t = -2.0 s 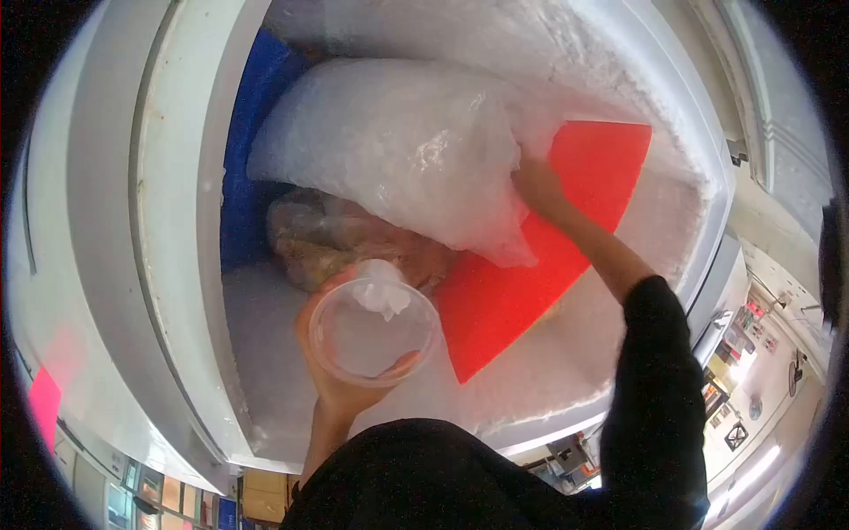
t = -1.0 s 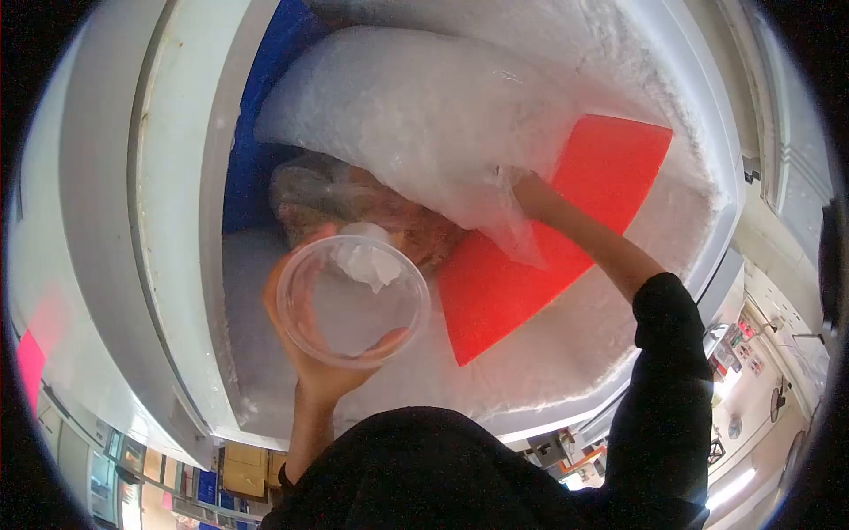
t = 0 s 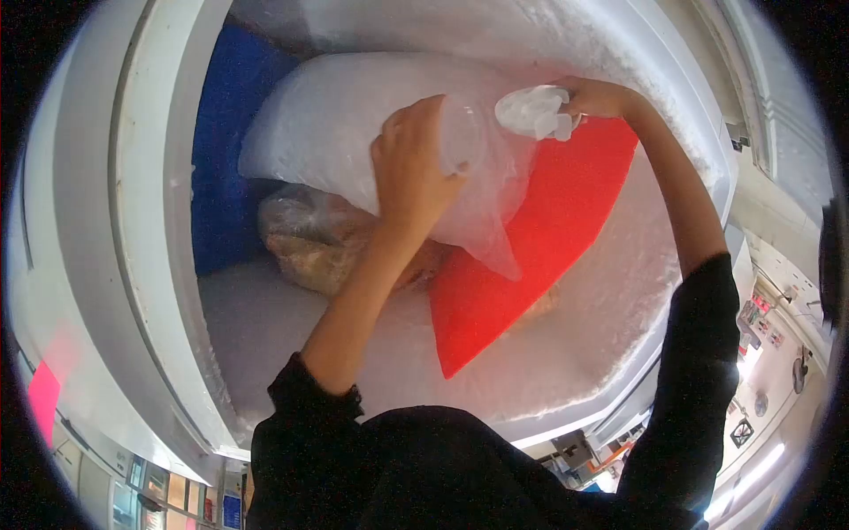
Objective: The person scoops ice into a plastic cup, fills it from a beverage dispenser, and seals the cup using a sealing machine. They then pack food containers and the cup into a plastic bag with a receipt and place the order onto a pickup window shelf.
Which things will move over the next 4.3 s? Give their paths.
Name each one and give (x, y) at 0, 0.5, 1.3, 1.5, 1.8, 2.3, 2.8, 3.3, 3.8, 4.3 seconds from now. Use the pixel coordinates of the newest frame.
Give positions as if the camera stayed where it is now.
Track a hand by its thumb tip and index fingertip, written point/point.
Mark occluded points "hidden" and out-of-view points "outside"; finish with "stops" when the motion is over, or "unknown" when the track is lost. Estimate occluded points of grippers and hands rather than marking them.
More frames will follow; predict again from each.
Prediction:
clear plastic cup: (454, 136) (383, 127) (337, 173) (339, 176) (378, 166) (479, 125) (438, 144) (338, 529) outside outside
metal ice scoop: (533, 111) (543, 108) (480, 208) (480, 236) (494, 127) (525, 110) (582, 117) (498, 142) stops
left hand: (462, 163)/(442, 96) (424, 145)/(353, 98) (374, 187)/(303, 141) (376, 187)/(310, 140) (409, 189)/(349, 129) (488, 148)/(467, 84) (473, 165)/(407, 98) (422, 498)/outside unknown
right hand: (556, 108)/(545, 95) (588, 110)/(569, 80) (496, 217)/(492, 208) (495, 215)/(477, 211) (518, 129)/(504, 124) (560, 108)/(535, 88) (621, 124)/(610, 94) unknown

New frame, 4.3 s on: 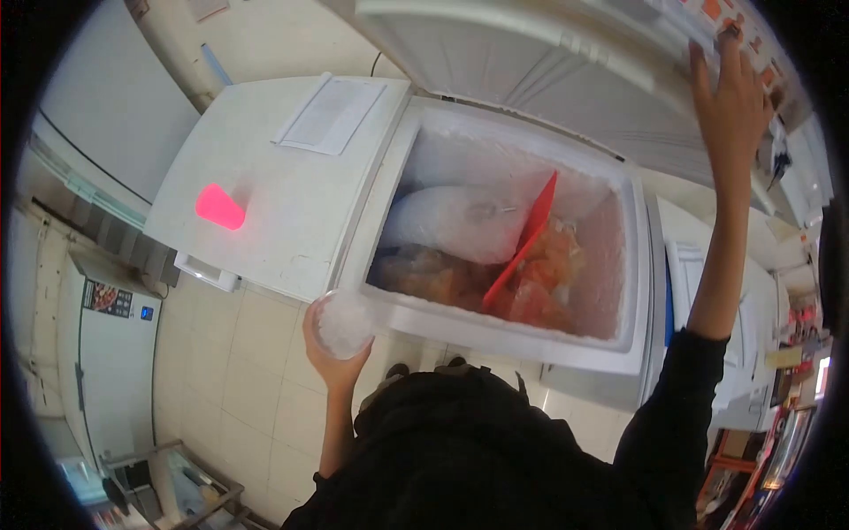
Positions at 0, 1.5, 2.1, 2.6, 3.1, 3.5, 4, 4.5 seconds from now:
clear plastic cup: (344, 325) outside outside hidden hidden hidden hidden hidden
white chest freezer lid: (564, 73) (743, 495) hidden hidden hidden hidden hidden hidden
left hand: (374, 336)/(320, 302) outside outside outside unknown
right hand: (708, 63)/(724, 36) outside outside unknown

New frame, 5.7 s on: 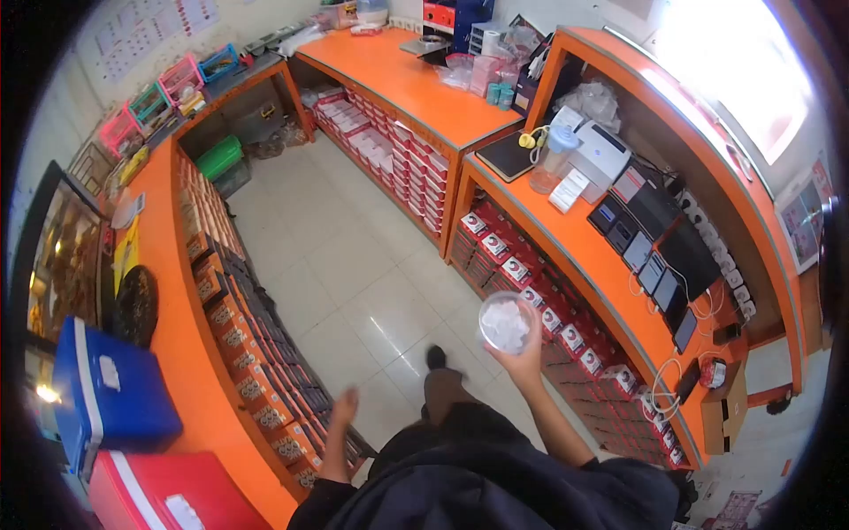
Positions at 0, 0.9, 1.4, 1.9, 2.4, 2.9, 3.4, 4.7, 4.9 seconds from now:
clear plastic cup: (505, 323) (613, 512) hidden hidden hidden hidden hidden hidden hidden
left hand: (356, 394)/(353, 387) (435, 358)/(436, 354) outside outside unknown
right hand: (482, 346)/(521, 301) (600, 500)/(626, 515) unknown

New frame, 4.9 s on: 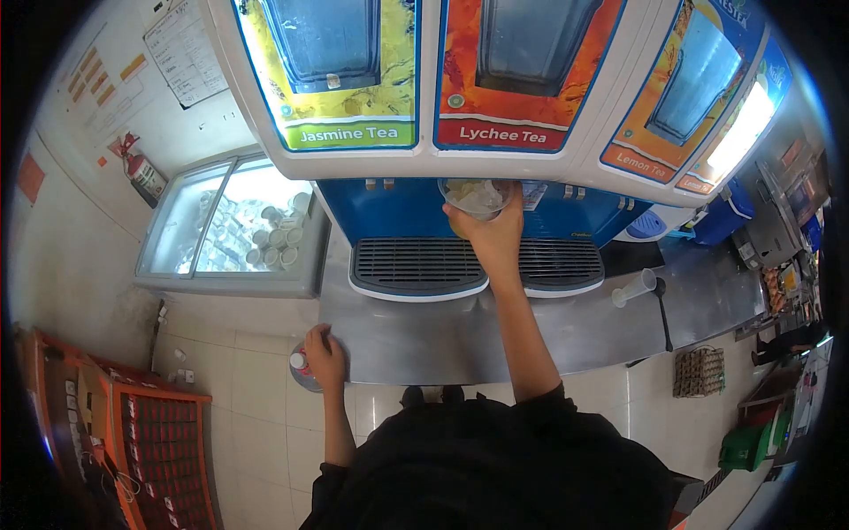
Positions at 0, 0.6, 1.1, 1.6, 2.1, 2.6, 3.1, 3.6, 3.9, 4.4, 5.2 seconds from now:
clear plastic cup: (475, 199) (471, 223) (468, 201) (467, 197) (467, 197) (469, 194) (470, 243) (461, 233) (461, 232) (460, 238) (181, 511)
left hand: (330, 339)/(326, 328) (330, 339)/(328, 328) (330, 338)/(328, 329) (331, 338)/(329, 329) (330, 339)/(329, 329) (331, 338)/(329, 329) (330, 339)/(330, 330) (336, 338)/(331, 326) (337, 337)/(331, 326) (335, 336)/(330, 325) (196, 511)/(171, 499)
right hand: (445, 208)/(499, 173) (443, 246)/(490, 206) (440, 210)/(492, 177) (439, 205)/(493, 171) (439, 205)/(492, 169) (439, 204)/(492, 168) (445, 264)/(491, 225) (438, 244)/(485, 221) (437, 247)/(483, 220) (437, 252)/(499, 220) outside/(161, 483)

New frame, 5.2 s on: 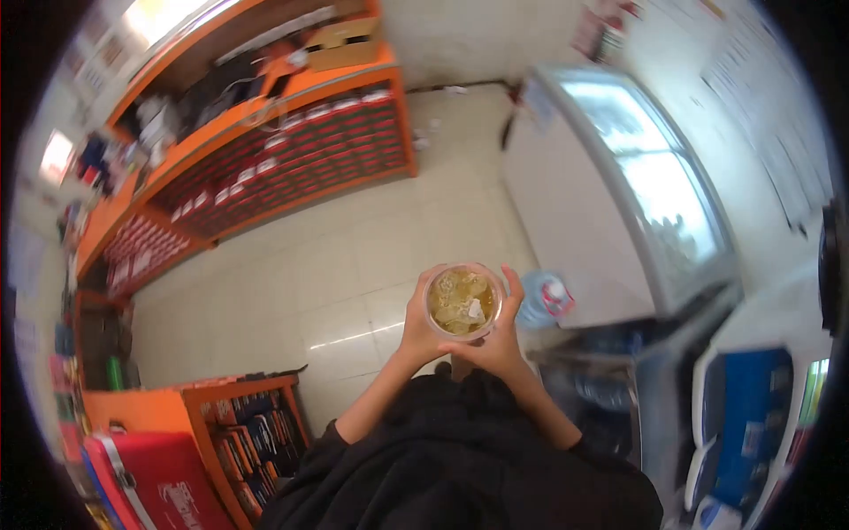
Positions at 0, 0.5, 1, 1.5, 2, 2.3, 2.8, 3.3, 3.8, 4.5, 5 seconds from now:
clear plastic cup: (462, 302) (178, 238) (107, 267) (86, 221) (85, 193) (93, 192) (93, 188) (93, 188) hidden hidden hidden
left hand: (484, 331)/(456, 270) (197, 236)/(185, 239) (116, 261)/(112, 270) (110, 290)/(107, 291) (93, 276)/(93, 276) (82, 257)/(82, 253) (83, 229)/(84, 225) (82, 223)/(82, 220) (78, 175)/(72, 168) (76, 171)/(73, 164) (74, 163)/(72, 152)
right hand: (441, 346)/(510, 265) (177, 244)/(155, 223) (104, 269)/(95, 266) (84, 225)/(84, 214) (83, 195)/(83, 186) (92, 196)/(92, 186) (91, 207)/(94, 204) (97, 197)/(98, 196) (102, 189)/(103, 187) (112, 199)/(114, 194) (114, 199)/(114, 194)

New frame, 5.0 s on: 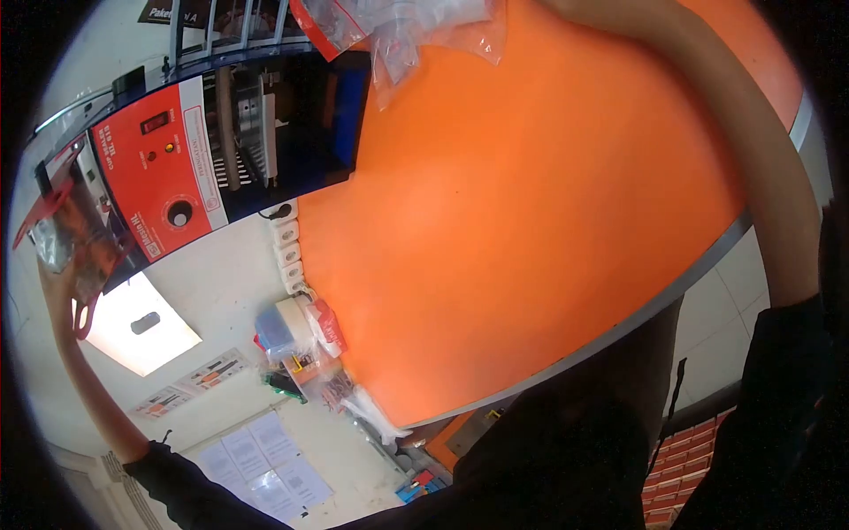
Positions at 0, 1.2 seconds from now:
roll of clear sealing film: (64, 238) (83, 226)
left hand: (79, 251)/(47, 239) (50, 229)/(61, 214)

